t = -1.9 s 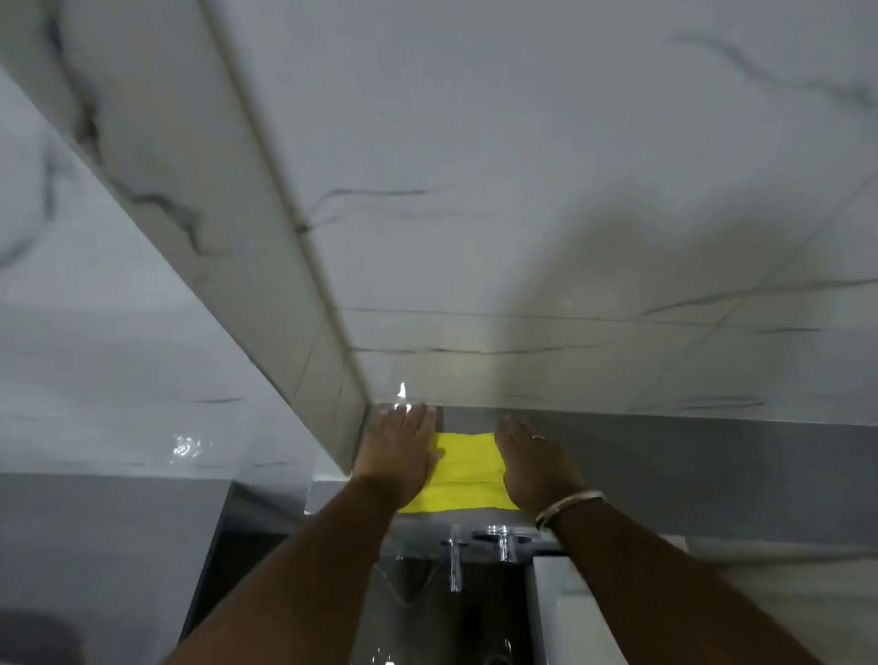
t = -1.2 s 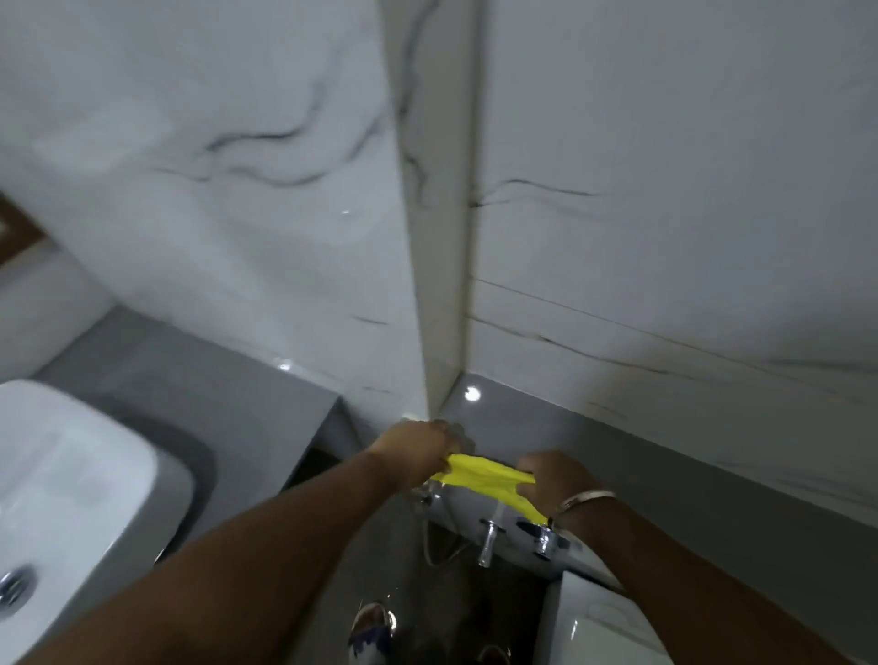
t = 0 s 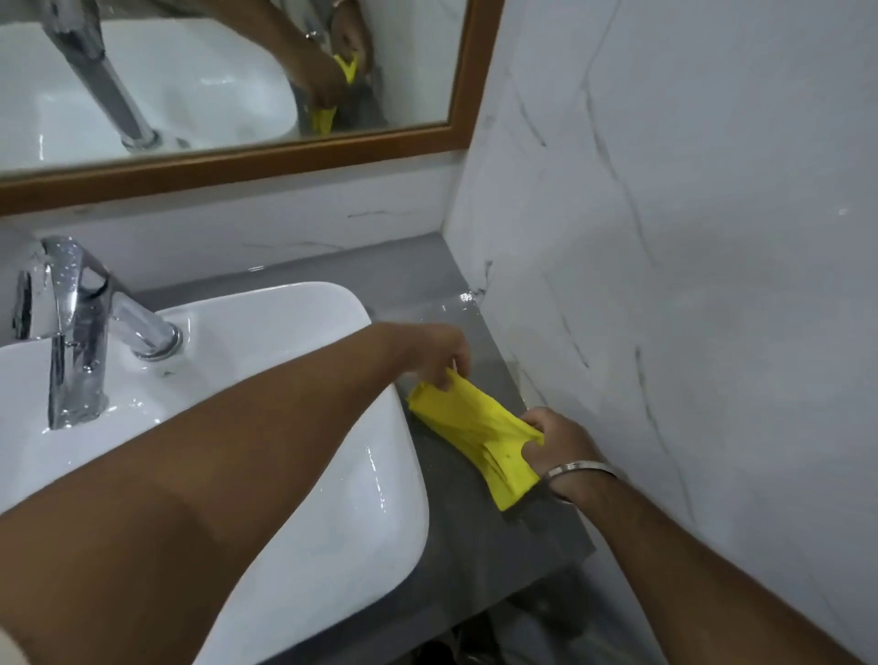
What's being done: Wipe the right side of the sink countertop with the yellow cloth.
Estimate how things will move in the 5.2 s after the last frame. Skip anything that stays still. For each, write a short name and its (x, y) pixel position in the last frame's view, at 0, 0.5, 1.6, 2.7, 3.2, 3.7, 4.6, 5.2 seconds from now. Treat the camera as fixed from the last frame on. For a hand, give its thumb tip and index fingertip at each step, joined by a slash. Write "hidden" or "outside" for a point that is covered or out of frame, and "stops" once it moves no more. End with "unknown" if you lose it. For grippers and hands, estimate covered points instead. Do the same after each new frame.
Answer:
yellow cloth: (479, 432) (465, 407) (443, 337) (462, 362) (483, 396) (482, 477) (494, 539) (509, 557)
left hand: (445, 381)/(462, 369) (395, 403)/(374, 327) (418, 420)/(408, 319) (415, 427)/(443, 312) (416, 429)/(443, 314) (413, 431)/(439, 318) (415, 430)/(440, 317) (167, 648)/(141, 537)
right hand: (532, 448)/(518, 428) (490, 431)/(483, 400) (422, 363)/(430, 329) (437, 371)/(445, 333) (457, 393)/(457, 357) (474, 500)/(460, 457) (489, 549)/(490, 504) (480, 566)/(500, 526)

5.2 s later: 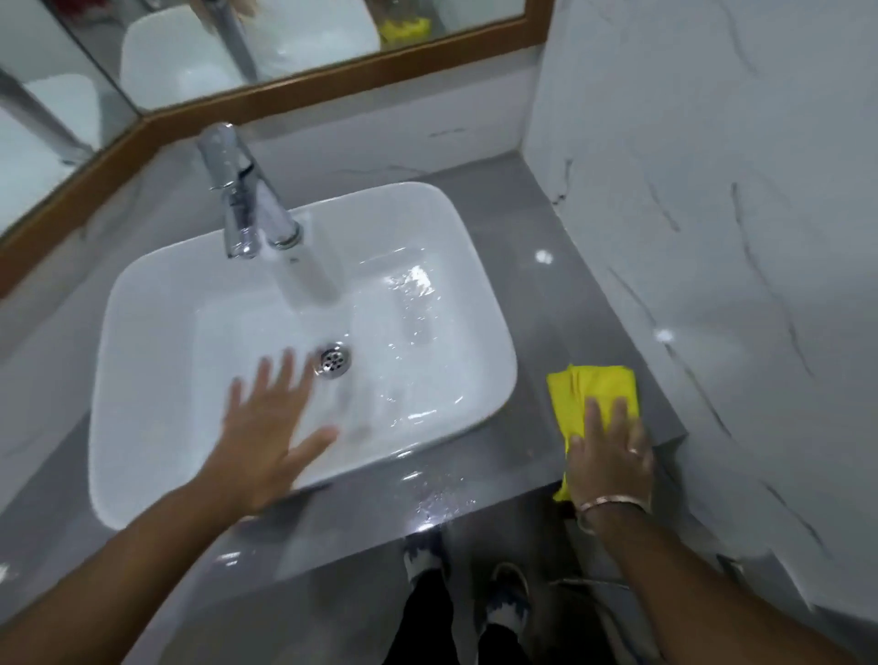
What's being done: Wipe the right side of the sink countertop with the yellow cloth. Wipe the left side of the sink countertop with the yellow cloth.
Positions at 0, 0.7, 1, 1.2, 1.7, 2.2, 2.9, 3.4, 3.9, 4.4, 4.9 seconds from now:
yellow cloth: (594, 422) (478, 469) (345, 525) (508, 467) (266, 567) (271, 567) (169, 584) (112, 589) (145, 484) (116, 443) (31, 581)
left hand: (313, 432)/(287, 363) (217, 458)/(194, 403) (215, 458)/(193, 405) (219, 457)/(198, 403) (224, 456)/(199, 404) (205, 456)/(174, 405) (223, 581)/(205, 555) (165, 576)/(152, 540) (165, 478)/(160, 443) (146, 425)/(130, 410) (39, 561)/(10, 560)
right hand: (565, 439)/(585, 405) (456, 485)/(476, 448) (379, 571)/(370, 500) (509, 472)/(521, 444) (298, 543)/(314, 503) (324, 422)/(355, 360) (242, 452)/(278, 404) (159, 488)/(193, 451) (166, 485)/(187, 448) (174, 484)/(193, 455) (164, 487)/(193, 456)

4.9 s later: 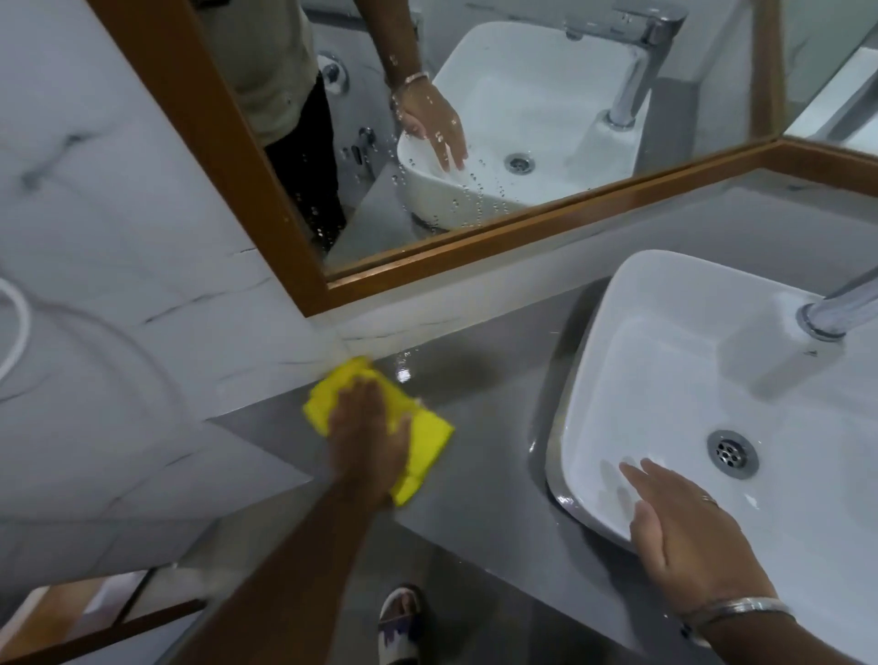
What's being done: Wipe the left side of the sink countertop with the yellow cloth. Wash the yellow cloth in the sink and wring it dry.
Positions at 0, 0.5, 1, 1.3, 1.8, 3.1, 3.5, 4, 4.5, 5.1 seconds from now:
yellow cloth: (379, 426) (449, 462) (513, 498) (410, 473) (447, 497) outside outside (809, 524) (812, 509) outside
left hand: (402, 421)/(370, 395) (452, 457)/(423, 417) (551, 504)/(506, 464) (434, 468)/(386, 448) (444, 515)/(414, 463) (862, 477)/outside (833, 457)/(813, 444) (852, 551)/(845, 551) (807, 539)/(779, 505) (864, 486)/(840, 453)
right hand: (643, 502)/(626, 469) (642, 503)/(626, 472) (642, 502)/(626, 462) (645, 506)/(629, 465) (638, 513)/(628, 456) outside outside (855, 496)/(826, 487) (833, 546)/(823, 496) outside

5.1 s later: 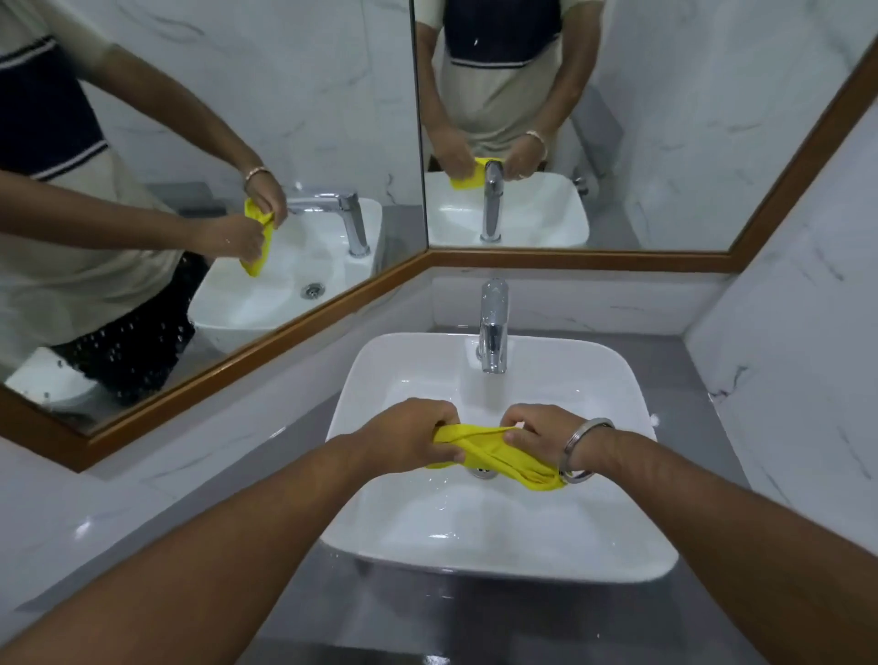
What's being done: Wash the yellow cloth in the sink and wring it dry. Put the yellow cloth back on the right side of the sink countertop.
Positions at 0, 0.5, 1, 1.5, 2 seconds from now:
yellow cloth: (494, 451) (453, 460) outside outside outside
left hand: (460, 454)/(447, 438) (444, 422)/(432, 418) outside/(629, 647) outside outside
right hand: (504, 434)/(502, 434) (503, 456)/(493, 455) outside unknown

